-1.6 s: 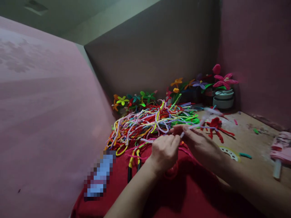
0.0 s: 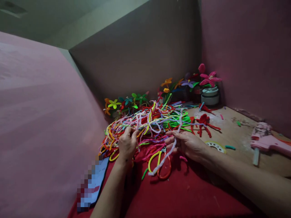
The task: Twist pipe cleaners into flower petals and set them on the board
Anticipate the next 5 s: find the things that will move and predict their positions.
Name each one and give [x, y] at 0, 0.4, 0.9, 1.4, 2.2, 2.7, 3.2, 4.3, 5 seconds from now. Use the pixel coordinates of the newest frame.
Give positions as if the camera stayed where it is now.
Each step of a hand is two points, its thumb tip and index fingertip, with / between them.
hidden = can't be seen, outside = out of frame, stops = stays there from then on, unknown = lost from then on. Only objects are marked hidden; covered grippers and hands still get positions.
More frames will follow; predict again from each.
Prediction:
bunch of lavender pipe cleaners: [175, 142] [171, 145] [173, 142] [174, 144] [175, 143] [186, 140] [184, 146] [186, 148] [179, 151]
pale yellow pipe cleaner: hidden hidden hidden [152, 126] [165, 123] [202, 128] [198, 127] hidden hidden
left hand: [137, 132]/[137, 134] [170, 151]/[167, 153] [140, 134]/[140, 135] [127, 122]/[129, 120] [166, 141]/[168, 136] [149, 138]/[153, 137] [171, 128]/[171, 125] [123, 122]/[125, 121] [122, 123]/[123, 124]
right hand: [172, 133]/[167, 134] [171, 131]/[166, 131] [174, 132]/[172, 133] [173, 134]/[170, 134] [170, 134]/[169, 134] [183, 124]/[185, 124] [177, 128]/[180, 130] [180, 123]/[179, 128] [171, 130]/[169, 133]

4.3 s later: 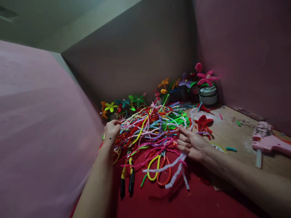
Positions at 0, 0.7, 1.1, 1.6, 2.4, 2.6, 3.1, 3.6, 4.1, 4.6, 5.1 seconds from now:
bunch of lavender pipe cleaners: [186, 151] [178, 156] [153, 143] [145, 136] [148, 134] [150, 134] [148, 136] [147, 137] [161, 136] [183, 125] [170, 126]
left hand: [120, 125]/[122, 124] [119, 127]/[121, 127] [134, 128]/[136, 128] [132, 130]/[135, 129] [126, 127]/[128, 126] [120, 123]/[119, 124] [127, 126]/[127, 123] [140, 138]/[140, 138] [137, 135]/[136, 134] [136, 133]/[134, 128] [171, 140]/[166, 127]
right hand: [179, 125]/[178, 131] [170, 132]/[168, 136] [149, 128]/[143, 126] [142, 122]/[137, 120] [145, 122]/[141, 121] [146, 123]/[144, 121] [145, 124]/[141, 124] [141, 129]/[141, 128] [155, 123]/[150, 125] [174, 109]/[172, 114] [162, 124]/[160, 126]

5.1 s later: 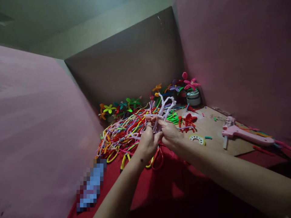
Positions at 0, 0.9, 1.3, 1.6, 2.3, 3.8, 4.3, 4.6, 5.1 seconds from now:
bunch of lavender pipe cleaners: [160, 118] [158, 137] [163, 140] stops
lavender pipe cleaner: hidden [151, 133] [149, 129] [144, 111] [156, 132] [152, 128] [148, 128] [147, 127] [156, 129]
left hand: [162, 132]/[159, 122] [146, 142]/[149, 138] [141, 134]/[143, 130] [135, 129]/[138, 130] [144, 142]/[144, 143] [153, 127]/[153, 128] [149, 128]/[148, 128] [148, 128]/[146, 128] [156, 129]/[155, 130]
right hand: [155, 119]/[153, 121] [169, 128]/[168, 122] [156, 146]/[151, 138] [154, 138]/[151, 135] [179, 103]/[174, 109] [173, 116]/[171, 113] [173, 115]/[167, 115] [167, 117]/[164, 115] [164, 124]/[164, 122]

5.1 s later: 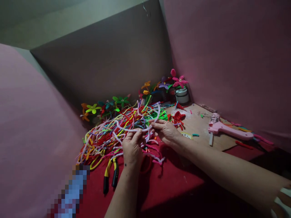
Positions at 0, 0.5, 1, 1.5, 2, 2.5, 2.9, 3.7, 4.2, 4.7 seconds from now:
left hand: [142, 129]/[141, 131] [145, 130]/[145, 130] [145, 130]/[147, 130] [147, 131]/[148, 130] [140, 130]/[141, 131] [141, 130]/[143, 130] [146, 132]/[147, 133] [146, 131]/[147, 135] [143, 131]/[142, 133] [146, 132]/[145, 134]
right hand: [151, 124]/[151, 122] [148, 137]/[148, 142] [145, 136]/[145, 142] [145, 142]/[149, 147] [149, 141]/[146, 144] [148, 142]/[146, 143] [148, 140]/[146, 143] [147, 139]/[149, 141] [147, 141]/[150, 142] [146, 140]/[148, 143]

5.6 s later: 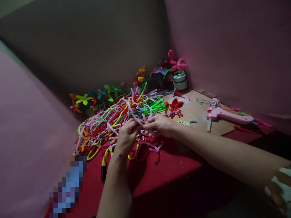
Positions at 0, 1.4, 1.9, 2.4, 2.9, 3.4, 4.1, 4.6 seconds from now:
lavender pipe cleaner: [141, 123] [138, 126] [140, 126] [140, 130] [139, 128] [143, 128] [141, 131] [141, 134]
left hand: [144, 126]/[148, 124] [141, 126]/[141, 133] [139, 127]/[139, 127] [140, 130]/[141, 130] [140, 124]/[139, 129] [142, 125]/[144, 126] [140, 128]/[141, 131] [142, 127]/[140, 132]
right hand: [144, 127]/[146, 129] [145, 126]/[143, 130] [144, 124]/[142, 127] [143, 129]/[141, 132] [142, 128]/[141, 131] [146, 125]/[144, 128] [142, 130]/[146, 134] [143, 131]/[146, 134]

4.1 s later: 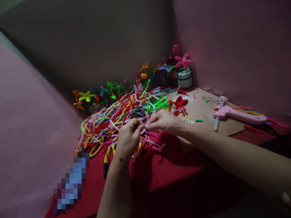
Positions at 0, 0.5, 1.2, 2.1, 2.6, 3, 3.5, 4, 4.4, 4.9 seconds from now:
lavender pipe cleaner: [144, 129] [144, 132] [144, 127] [146, 125] [156, 114] [155, 113] [153, 113] [151, 115] [149, 116] [146, 119]
left hand: [143, 126]/[144, 129] [145, 125]/[142, 129] [143, 124]/[141, 126] [145, 121]/[144, 127] [159, 129]/[164, 126] [160, 128]/[164, 129] [151, 122]/[151, 121] [151, 122]/[151, 124] [150, 125]/[150, 131] [149, 126]/[150, 132]
right hand: [145, 128]/[149, 132] [146, 129]/[149, 132] [143, 133]/[144, 137] [148, 131]/[151, 133] [154, 112]/[157, 111] [152, 112]/[158, 111] [151, 113]/[155, 113] [151, 114]/[153, 116] [147, 117]/[147, 119] [145, 118]/[149, 127]

